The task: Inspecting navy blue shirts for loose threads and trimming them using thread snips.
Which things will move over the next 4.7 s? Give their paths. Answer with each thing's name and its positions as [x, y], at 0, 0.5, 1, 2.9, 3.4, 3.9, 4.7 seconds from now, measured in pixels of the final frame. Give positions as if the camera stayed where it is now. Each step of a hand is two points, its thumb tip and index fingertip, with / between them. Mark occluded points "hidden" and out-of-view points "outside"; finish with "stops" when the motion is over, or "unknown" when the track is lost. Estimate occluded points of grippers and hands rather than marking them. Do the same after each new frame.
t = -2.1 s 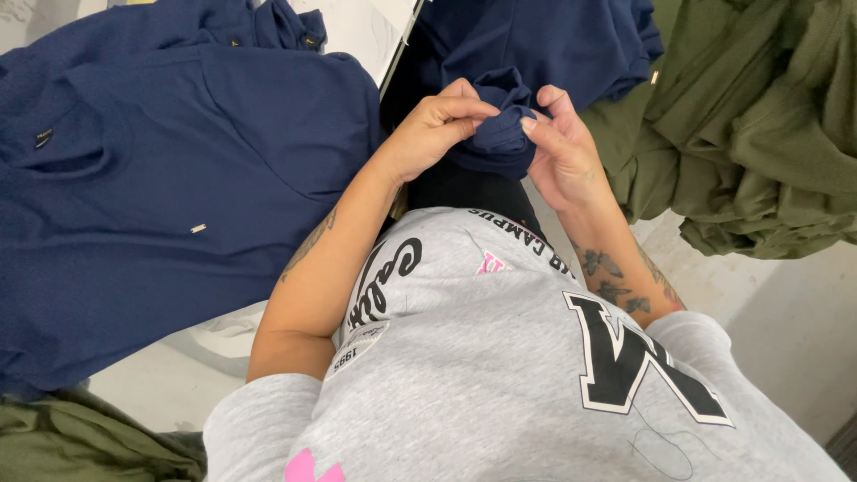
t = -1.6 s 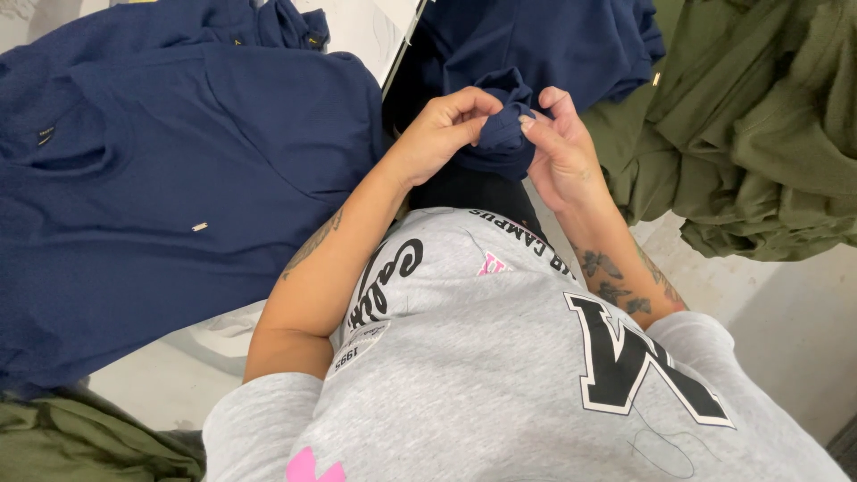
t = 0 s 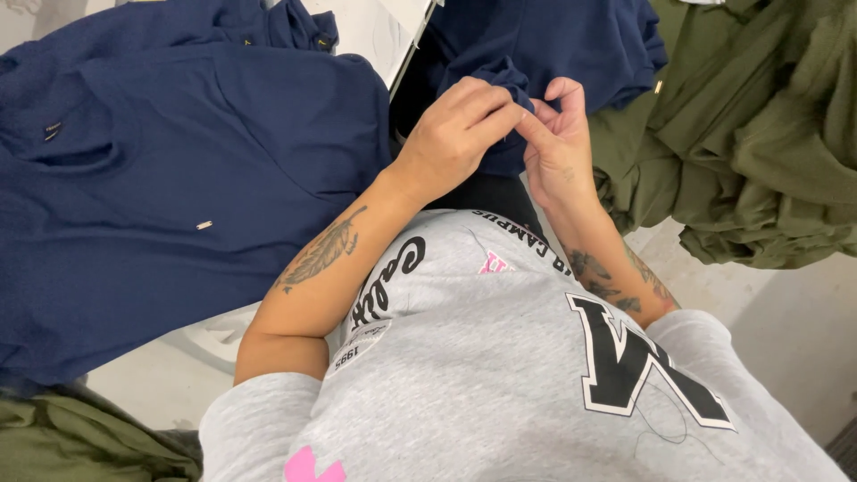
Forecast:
navy blue T-shirt: [528, 74] [512, 80] [510, 76] [513, 111] [503, 123] [480, 76] [294, 130]
pink thread snips: hidden hidden hidden outside outside outside [96, 239]
thin metal needle tool: hidden [432, 31] [468, 63] hidden hidden hidden hidden
left hand: [511, 108]/[513, 114] [453, 59]/[476, 56] [481, 101]/[478, 101] outside unknown
right hand: [513, 112]/[549, 99] [507, 104]/[537, 93] [501, 107]/[535, 88] [492, 89]/[499, 77] [492, 91]/[501, 77] [489, 58]/[493, 38] [271, 217]/[247, 190]

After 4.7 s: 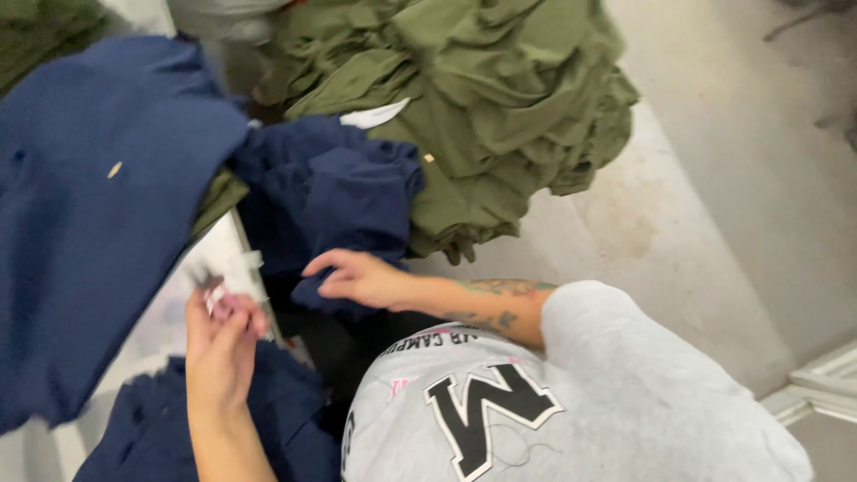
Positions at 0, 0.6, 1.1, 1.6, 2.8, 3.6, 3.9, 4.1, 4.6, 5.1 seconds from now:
navy blue T-shirt: [351, 221] [351, 221] [559, 183] [575, 179] [578, 184] [581, 195] [586, 195] [588, 192] [593, 191] [583, 192]
pink thread snips: [214, 295] [408, 197] [504, 209] [517, 207] [504, 189] [536, 175] [548, 188] [544, 199] [570, 209] [556, 181]
left hand: [242, 310]/[217, 283] [419, 200]/[401, 186] [506, 215]/[515, 184] [510, 216]/[525, 187] [502, 200]/[504, 166] [547, 188]/[564, 167] [553, 208]/[560, 204] [550, 216]/[552, 212] [578, 222]/[575, 208] [542, 191]/[552, 160]
right hand: [323, 290]/[306, 266] [462, 194]/[463, 163] [547, 197]/[566, 160] [542, 207]/[564, 169] [541, 209]/[565, 168] [570, 214]/[584, 164] [571, 220]/[583, 169] [574, 211]/[583, 208] [590, 207]/[596, 227] [589, 206]/[603, 225]

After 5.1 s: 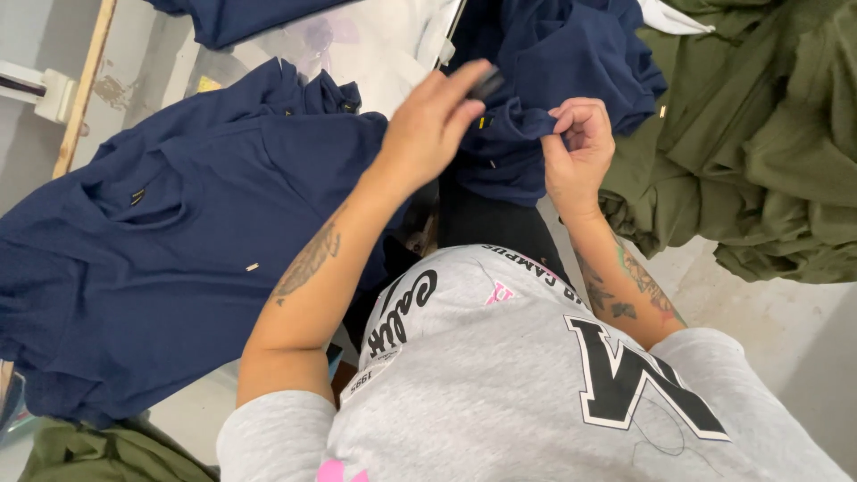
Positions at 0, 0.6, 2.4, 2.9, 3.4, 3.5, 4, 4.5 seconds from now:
navy blue T-shirt: [542, 100] [546, 100] [532, 140] [463, 168] outside [376, 63] [218, 275] [198, 273]
pink thread snips: [482, 87] [490, 90] [326, 77] stops
left hand: [478, 103]/[485, 63] [497, 108]/[503, 74] [419, 56]/[490, 74] outside unknown
right hand: [545, 115]/[562, 135] [560, 115]/[578, 109] unknown

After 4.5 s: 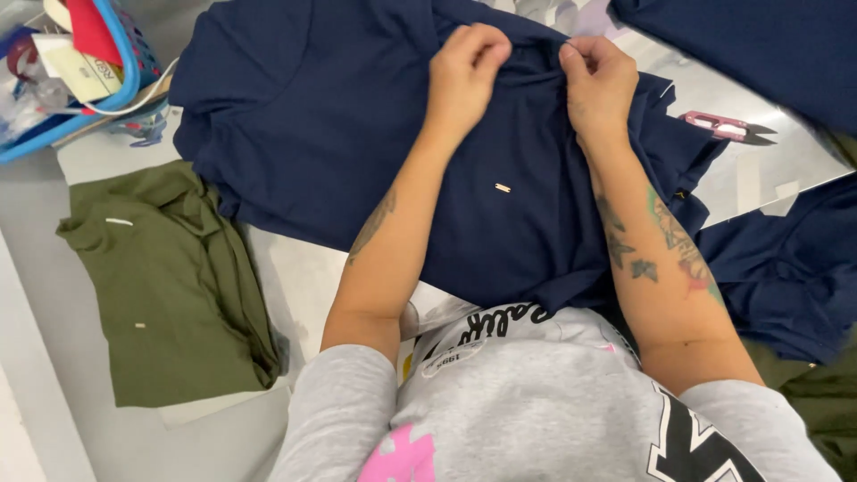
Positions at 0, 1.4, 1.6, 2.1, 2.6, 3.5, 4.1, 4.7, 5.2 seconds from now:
navy blue T-shirt: [415, 141] [430, 131] [430, 134] [437, 128] [448, 141] [427, 153] [425, 149] [440, 137] [451, 127]
pink thread snips: [728, 129] [728, 129] [728, 129] [728, 129] [728, 129] [656, 57] [505, 204] [521, 164] [532, 148]
left hand: [502, 49]/[506, 53] [593, 219]/[593, 223] [568, 206]/[569, 203] [492, 187]/[501, 195] [603, 204]/[599, 212] [645, 85]/[642, 81] [508, 213]/[516, 186] [521, 168]/[526, 142] [528, 147]/[528, 131]
right hand: [565, 50]/[563, 48] [581, 41]/[583, 57] [583, 45]/[585, 58] [585, 80]/[582, 72] [547, 149]/[547, 157] [568, 131]/[561, 146] [544, 147]/[541, 159] [576, 152]/[561, 174] [597, 160]/[577, 182]

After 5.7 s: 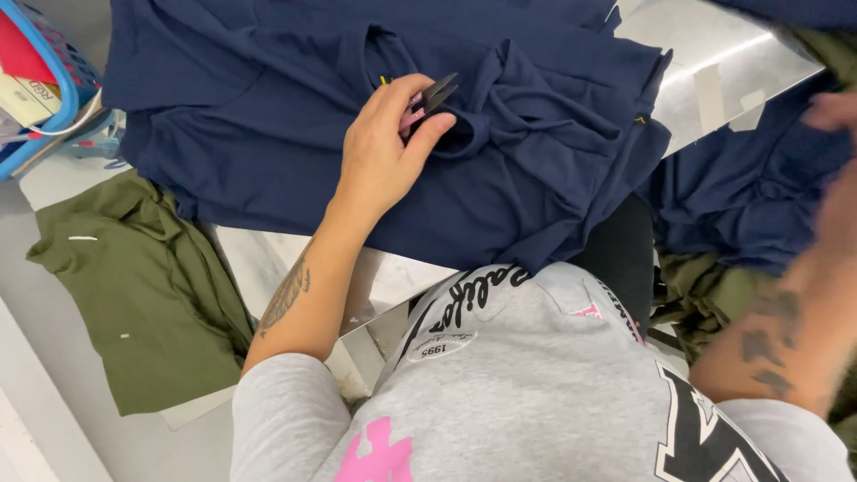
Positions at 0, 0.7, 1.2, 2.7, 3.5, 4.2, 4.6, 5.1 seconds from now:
navy blue T-shirt: [375, 120] [375, 142] [377, 136] [381, 125] [386, 121] [383, 132] [401, 140] [400, 139]
pink thread snips: [426, 103] [418, 186] [433, 158] [420, 145] [457, 133] [424, 113] [397, 67] [402, 67]
left hand: [447, 116]/[437, 93] [439, 194]/[429, 162] [438, 170]/[445, 138] [448, 150]/[425, 115] [454, 143]/[461, 114] [437, 118]/[439, 115] [421, 75]/[418, 94] [427, 77]/[438, 85]
right hand: [847, 123]/[812, 117] [498, 175]/[495, 177] [517, 169]/[510, 165] [483, 129]/[483, 130] [475, 140]/[477, 133] [446, 131]/[472, 83] [484, 97]/[461, 116] [465, 124]/[452, 123]

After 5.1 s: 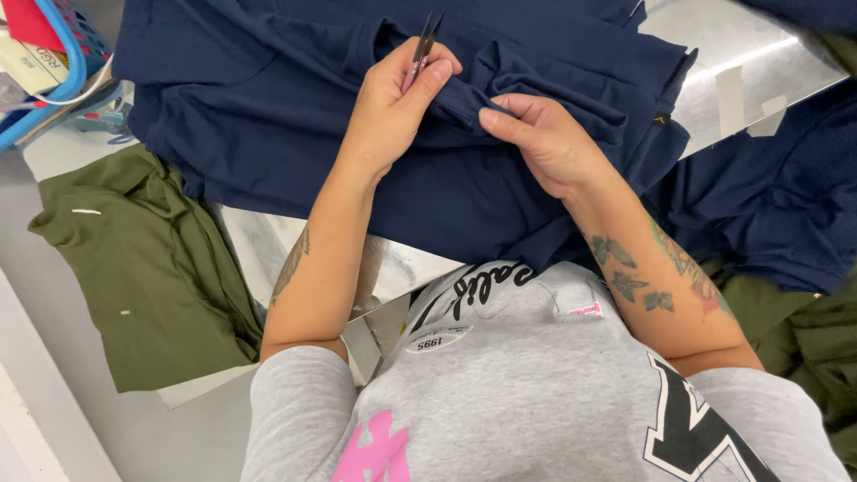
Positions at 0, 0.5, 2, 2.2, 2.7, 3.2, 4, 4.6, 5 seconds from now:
navy blue T-shirt: [415, 127] [409, 128] [395, 125] stops
pink thread snips: [422, 52] [416, 102] [442, 148] [442, 148] [446, 150] [443, 146] [448, 139] stops
left hand: [446, 64]/[456, 73] [439, 103]/[434, 79] [447, 155]/[466, 148] [448, 155]/[467, 148] [449, 157]/[468, 145] [442, 153]/[455, 136] [431, 151]/[445, 141] stops
right hand: [481, 115]/[467, 114] [479, 121]/[459, 113] [474, 123]/[468, 119] [474, 123]/[468, 121] stops

